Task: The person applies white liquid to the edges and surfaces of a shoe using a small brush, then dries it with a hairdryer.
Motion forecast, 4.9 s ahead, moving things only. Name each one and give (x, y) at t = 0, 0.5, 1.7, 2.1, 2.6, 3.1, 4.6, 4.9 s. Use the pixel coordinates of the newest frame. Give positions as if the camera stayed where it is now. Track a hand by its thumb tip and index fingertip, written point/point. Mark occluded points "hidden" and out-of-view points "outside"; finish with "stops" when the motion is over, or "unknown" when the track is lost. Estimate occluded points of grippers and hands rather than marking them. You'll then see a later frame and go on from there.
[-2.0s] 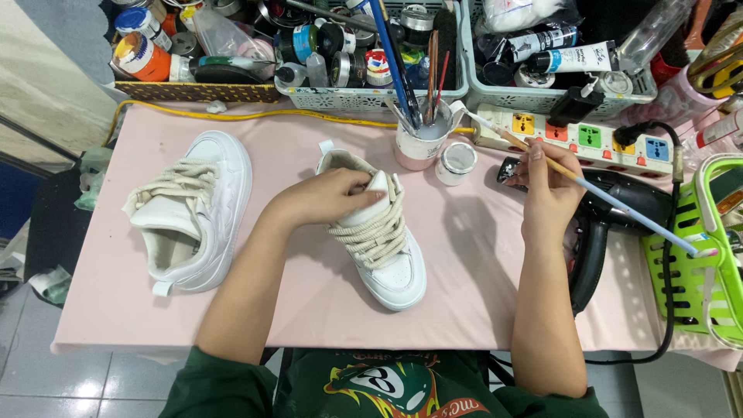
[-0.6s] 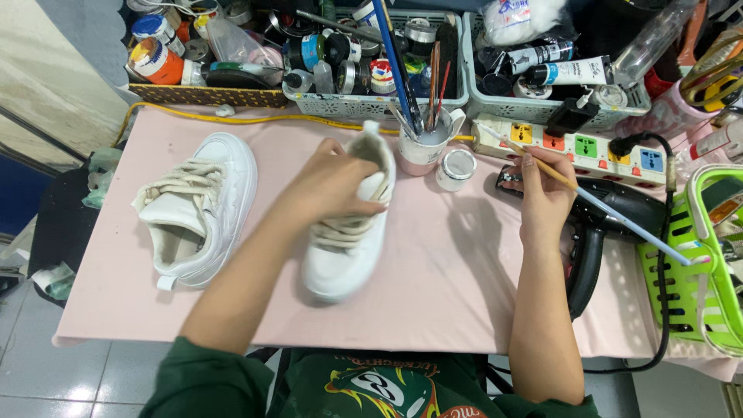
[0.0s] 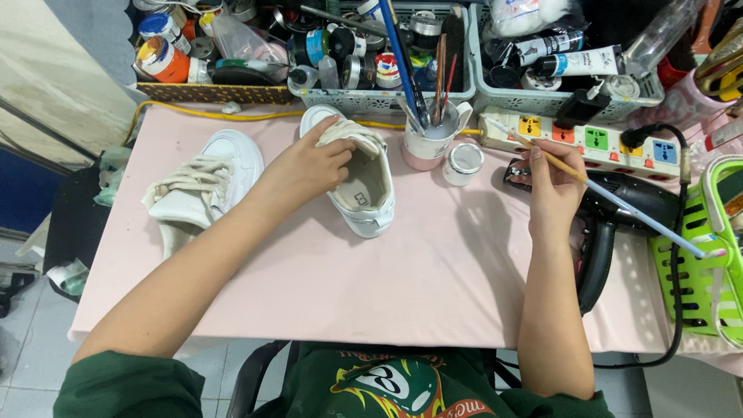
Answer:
long blue-handled paintbrush: (589, 182) (602, 181) (550, 156) (557, 159) (604, 179) (569, 223) (631, 171) (623, 167)
left hand: (329, 175)/(334, 172) (363, 237)/(364, 197) (389, 228)/(386, 196) (487, 222)/(455, 159) (473, 189)/(453, 142) (469, 186)/(451, 151) (473, 193)/(447, 149) (477, 191)/(450, 148)
right hand: (536, 150)/(539, 145) (550, 149)/(549, 153) (496, 157)/(504, 160) (502, 157)/(507, 163) (533, 157)/(535, 164) (511, 174)/(521, 181) (569, 156)/(569, 167) (584, 154)/(581, 164)

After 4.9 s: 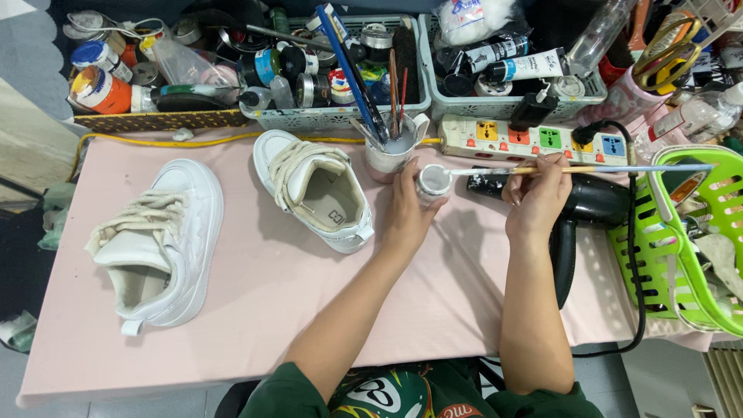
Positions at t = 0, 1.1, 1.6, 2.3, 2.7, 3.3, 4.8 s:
white sneaker with cream laces: (313, 190) (322, 188) (324, 185) (315, 213) stops
long blue-handled paintbrush: (580, 170) (549, 249) (552, 260) (522, 289) (481, 294) (466, 310) (468, 311)
left hand: (445, 200)/(414, 160) (307, 210)/(307, 193) (316, 209)/(309, 200) (362, 220)/(343, 222) (361, 219)/(343, 221) (361, 220)/(342, 223) (356, 231)/(342, 230)
right hand: (544, 159)/(541, 168) (503, 226)/(504, 232) (508, 237)/(512, 238) (459, 254)/(473, 262) (406, 260)/(421, 259) (401, 261)/(417, 264) (405, 260)/(418, 256)

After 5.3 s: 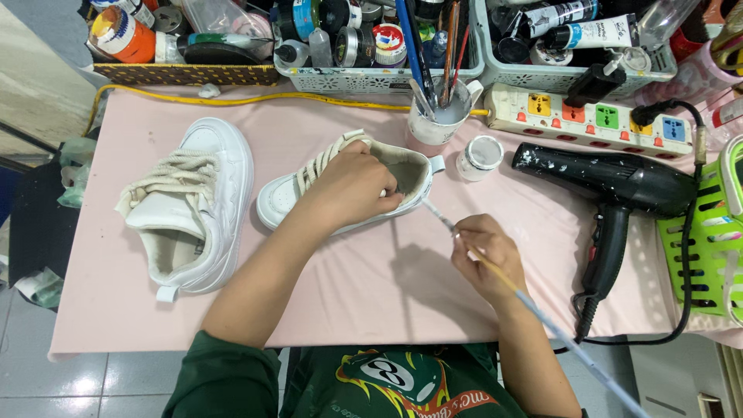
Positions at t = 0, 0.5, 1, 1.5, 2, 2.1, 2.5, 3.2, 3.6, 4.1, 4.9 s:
long blue-handled paintbrush: (519, 294) (530, 282) (602, 218) (535, 121) (597, 249) (567, 268) (528, 282) (525, 285) (529, 279) (512, 285) (577, 269)
left hand: (397, 202)/(382, 200) (399, 201)/(381, 200) (398, 191)/(411, 180) (397, 190)/(412, 183) (396, 190)/(409, 188) (396, 191)/(407, 188) (395, 190)/(407, 188) (395, 193)/(406, 190) (396, 192)/(407, 190) (396, 193)/(405, 190) (392, 182)/(408, 173)
right hand: (452, 237)/(467, 234) (455, 231)/(475, 229) (530, 179)/(553, 178) (499, 145)/(515, 138) (506, 208)/(527, 209) (481, 225)/(498, 224) (454, 228)/(470, 228) (457, 225)/(476, 227) (463, 217)/(480, 218) (452, 226)/(468, 227) (499, 225)/(508, 236)

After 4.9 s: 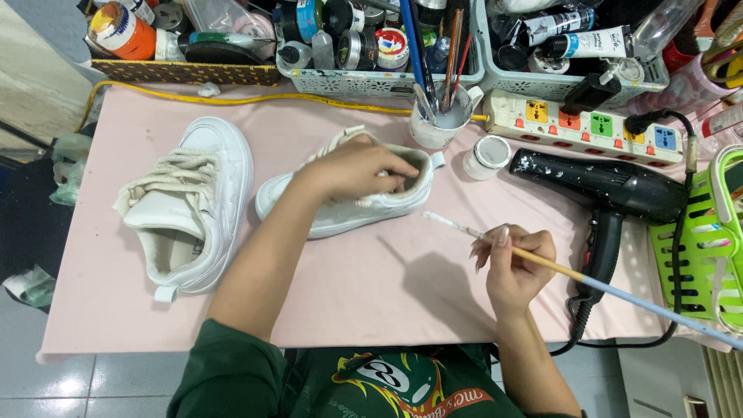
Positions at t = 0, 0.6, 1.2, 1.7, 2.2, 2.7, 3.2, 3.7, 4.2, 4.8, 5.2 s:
long blue-handled paintbrush: (580, 278) (482, 303) (458, 317) (444, 314) (454, 314) (528, 329) (496, 321) (507, 326) (476, 322) (489, 289) (485, 285)
left hand: (399, 186)/(414, 178) (403, 166)/(416, 161) (401, 165)/(418, 163) (399, 163)/(415, 162) (401, 162)/(413, 160) (356, 166)/(367, 148) (332, 224)/(339, 197) (343, 221)/(348, 196) (342, 199)/(346, 180) (342, 180)/(348, 162) (341, 171)/(346, 155)
right hand: (504, 232)/(513, 243) (420, 236)/(434, 239) (412, 238)/(427, 254) (400, 250)/(415, 260) (406, 240)/(416, 244) (469, 267)/(482, 273) (420, 253)/(437, 259) (440, 249)/(456, 258) (418, 250)/(424, 250) (417, 225)/(429, 222) (417, 223)/(428, 221)

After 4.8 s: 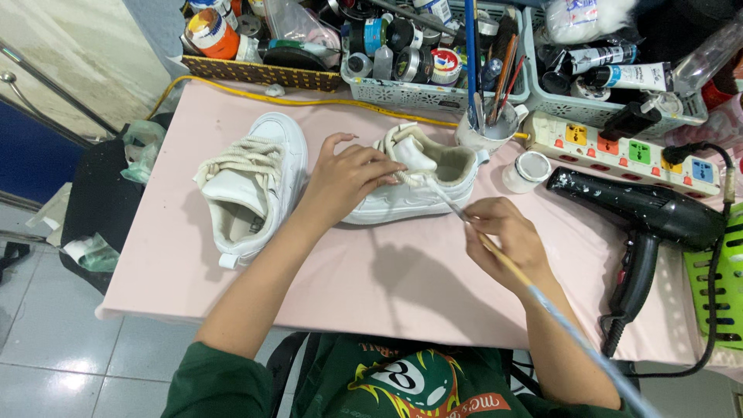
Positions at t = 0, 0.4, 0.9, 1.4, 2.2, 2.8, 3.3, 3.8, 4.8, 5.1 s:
long blue-handled paintbrush: (531, 287) (527, 284) (523, 277) (510, 296) (547, 265) (504, 294) (486, 307) (485, 311) (502, 299) (527, 298)
right hand: (463, 225)/(478, 221) (463, 224)/(476, 221) (462, 212)/(476, 216) (454, 227)/(467, 227) (476, 207)/(488, 202) (460, 227)/(470, 222) (447, 237)/(457, 237) (443, 248)/(457, 251) (453, 244)/(464, 238) (475, 242)/(485, 237)

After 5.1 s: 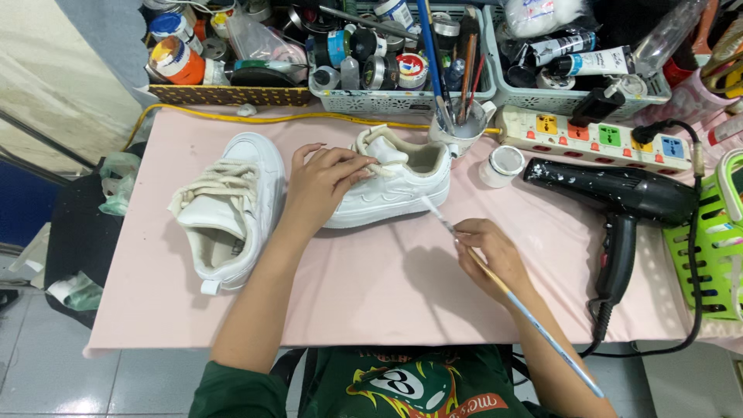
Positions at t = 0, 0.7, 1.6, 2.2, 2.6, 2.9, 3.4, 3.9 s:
white sneaker with cream laces: (371, 183) (378, 187) (379, 190) (380, 191) (381, 190) (379, 189) (382, 192) (375, 204)
long blue-handled paintbrush: (509, 294) (544, 275) (557, 278) (657, 255) (561, 185) (510, 198) stops
black hair dryer: (622, 201) (622, 201) (622, 201) (622, 201) (622, 201) (622, 201) (628, 199) (680, 197)
left hand: (365, 178)/(372, 162) (365, 182)/(373, 167) (369, 192)/(376, 177) (369, 198)/(374, 184) (369, 199)/(376, 183) (366, 193)/(374, 178) (370, 214)/(376, 193) (367, 197)/(362, 187)
right hand: (454, 242)/(463, 237) (479, 226)/(486, 224) (478, 231)/(484, 233) (551, 205)/(557, 202) (509, 169)/(514, 155) (504, 181)/(488, 162) (601, 243)/(645, 240) (640, 248)/(661, 252)

